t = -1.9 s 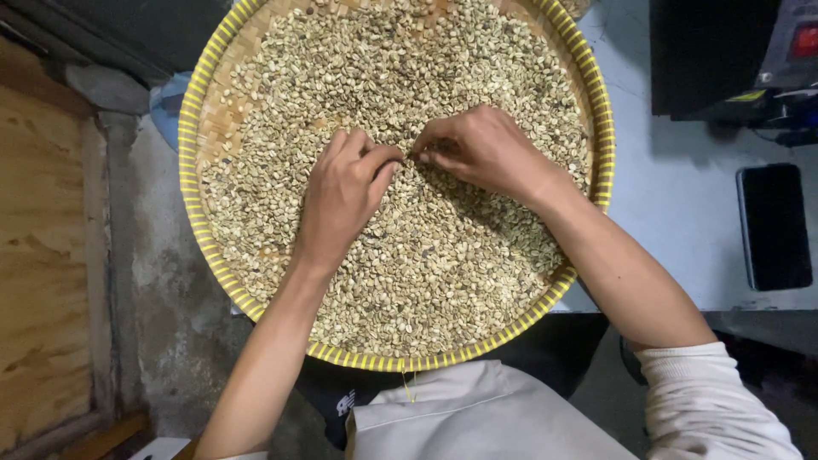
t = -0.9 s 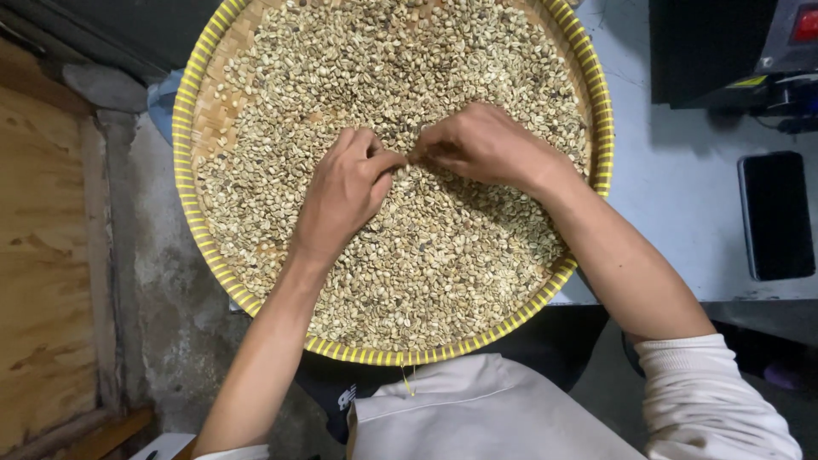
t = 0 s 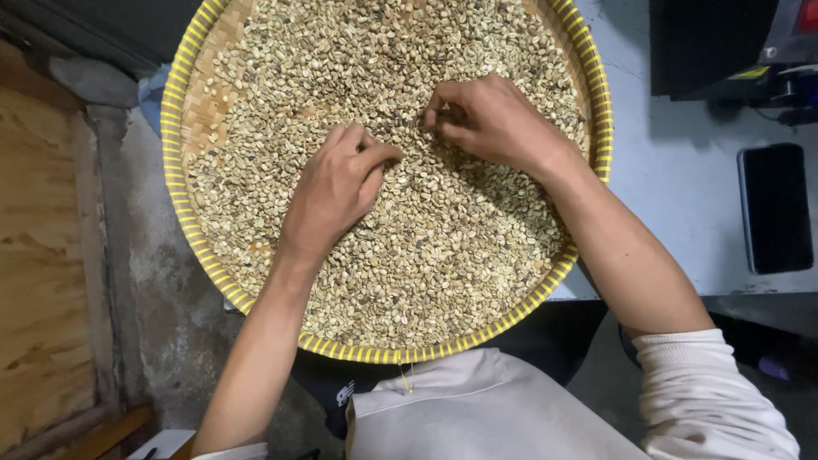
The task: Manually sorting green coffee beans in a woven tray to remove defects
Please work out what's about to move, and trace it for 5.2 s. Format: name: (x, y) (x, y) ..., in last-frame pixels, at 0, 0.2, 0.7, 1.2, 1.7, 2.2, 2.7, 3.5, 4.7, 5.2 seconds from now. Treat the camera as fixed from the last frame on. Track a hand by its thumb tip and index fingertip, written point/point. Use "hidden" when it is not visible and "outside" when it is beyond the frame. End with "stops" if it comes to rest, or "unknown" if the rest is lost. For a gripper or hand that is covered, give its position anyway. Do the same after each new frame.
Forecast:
left hand: (386, 165)/(396, 152) (390, 170)/(391, 176) (379, 171)/(394, 176) (403, 176)/(400, 170) (391, 172)/(392, 168) (361, 153)/(365, 149) (367, 157)/(373, 152) (379, 163)/(377, 143) (385, 162)/(381, 144) (401, 173)/(406, 138)
right hand: (446, 129)/(431, 129) (432, 147)/(417, 144) (442, 142)/(432, 142) (436, 161)/(429, 154) (433, 159)/(431, 156) (423, 167)/(421, 167) (440, 94)/(451, 122) (464, 69)/(450, 48) (506, 25)/outside (488, 35)/(472, 19)

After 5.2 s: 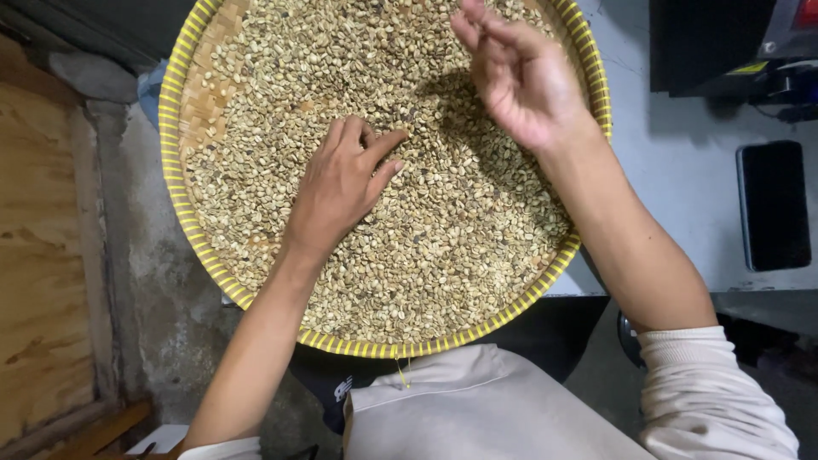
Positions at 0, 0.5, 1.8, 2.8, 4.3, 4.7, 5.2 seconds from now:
left hand: (399, 167)/(403, 132) (386, 161)/(392, 158) (379, 160)/(388, 152) (370, 148)/(364, 119) (382, 152)/(383, 145) (368, 145)/(364, 125) (369, 148)/(377, 135)
right hand: (485, 29)/(469, 12) (431, 155)/(417, 149) (408, 154)/(413, 156) (449, 116)/(440, 115) (435, 155)/(416, 151) (434, 143)/(409, 139) (422, 157)/(424, 137)

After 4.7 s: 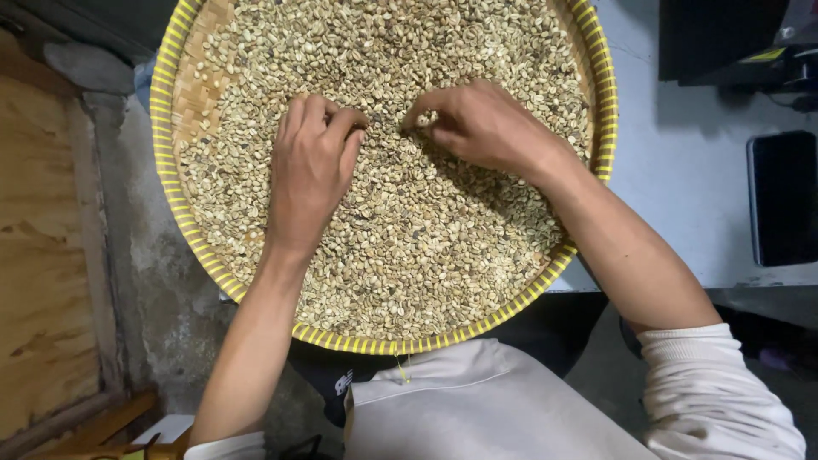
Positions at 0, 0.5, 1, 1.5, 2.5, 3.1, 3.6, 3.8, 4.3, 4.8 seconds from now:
left hand: (364, 137)/(358, 117) (365, 140)/(373, 127) (356, 142)/(368, 131) (360, 155)/(368, 147) (384, 141)/(380, 136) (385, 159)/(374, 134) (384, 161)/(372, 136) (362, 144)/(364, 134) (345, 142)/(354, 135) (356, 148)/(360, 137)
right hand: (431, 135)/(406, 131) (419, 150)/(421, 128) (432, 119)/(420, 113) (433, 115)/(423, 109) (399, 146)/(395, 148) (443, 58)/(464, 96) (426, 131)/(419, 115) (430, 129)/(412, 123) (436, 118)/(416, 113) (413, 168)/(402, 166)

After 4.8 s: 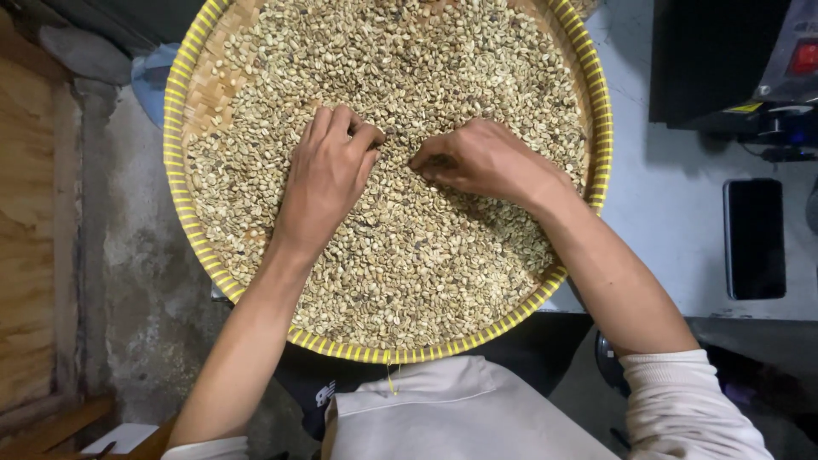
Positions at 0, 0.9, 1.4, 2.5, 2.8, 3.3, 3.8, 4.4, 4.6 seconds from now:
left hand: (374, 155)/(379, 145) (384, 160)/(383, 149) (382, 157)/(382, 148) (373, 159)/(386, 153) (364, 154)/(383, 152) (373, 152)/(379, 135) (370, 157)/(384, 138) (386, 164)/(390, 153) (389, 163)/(394, 152)
right hand: (427, 180)/(416, 176) (431, 200)/(427, 187) (432, 172)/(430, 170) (453, 153)/(427, 128) (444, 163)/(423, 155) (465, 127)/(450, 116) (463, 124)/(447, 125) (442, 142)/(433, 142) (454, 128)/(440, 128)

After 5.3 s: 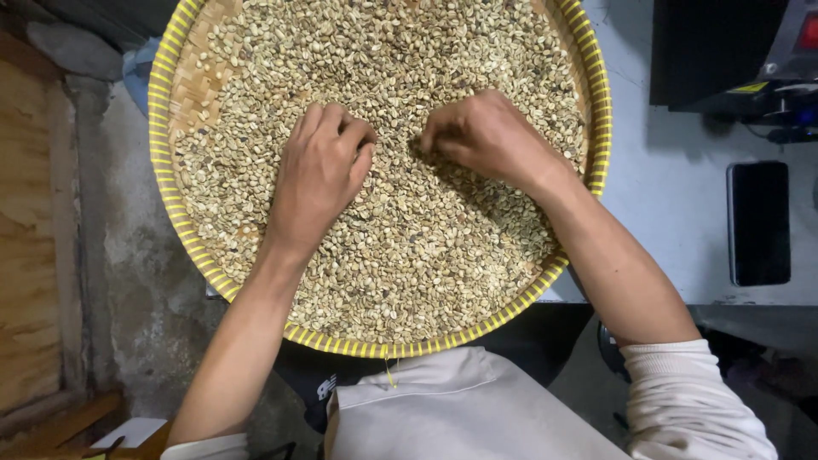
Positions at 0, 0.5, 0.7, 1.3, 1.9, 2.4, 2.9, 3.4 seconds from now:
left hand: (365, 146)/(366, 143) (368, 152)/(382, 141) (367, 154)/(373, 132) (371, 147)/(371, 130) (367, 144)/(372, 143) (366, 142)/(374, 135) (359, 150)/(363, 161) (387, 151)/(382, 135)
right hand: (438, 149)/(423, 148) (443, 150)/(409, 148) (453, 129)/(424, 120) (448, 130)/(430, 140) (446, 141)/(421, 129) (438, 162)/(401, 159) (438, 156)/(406, 153) (443, 141)/(415, 137)

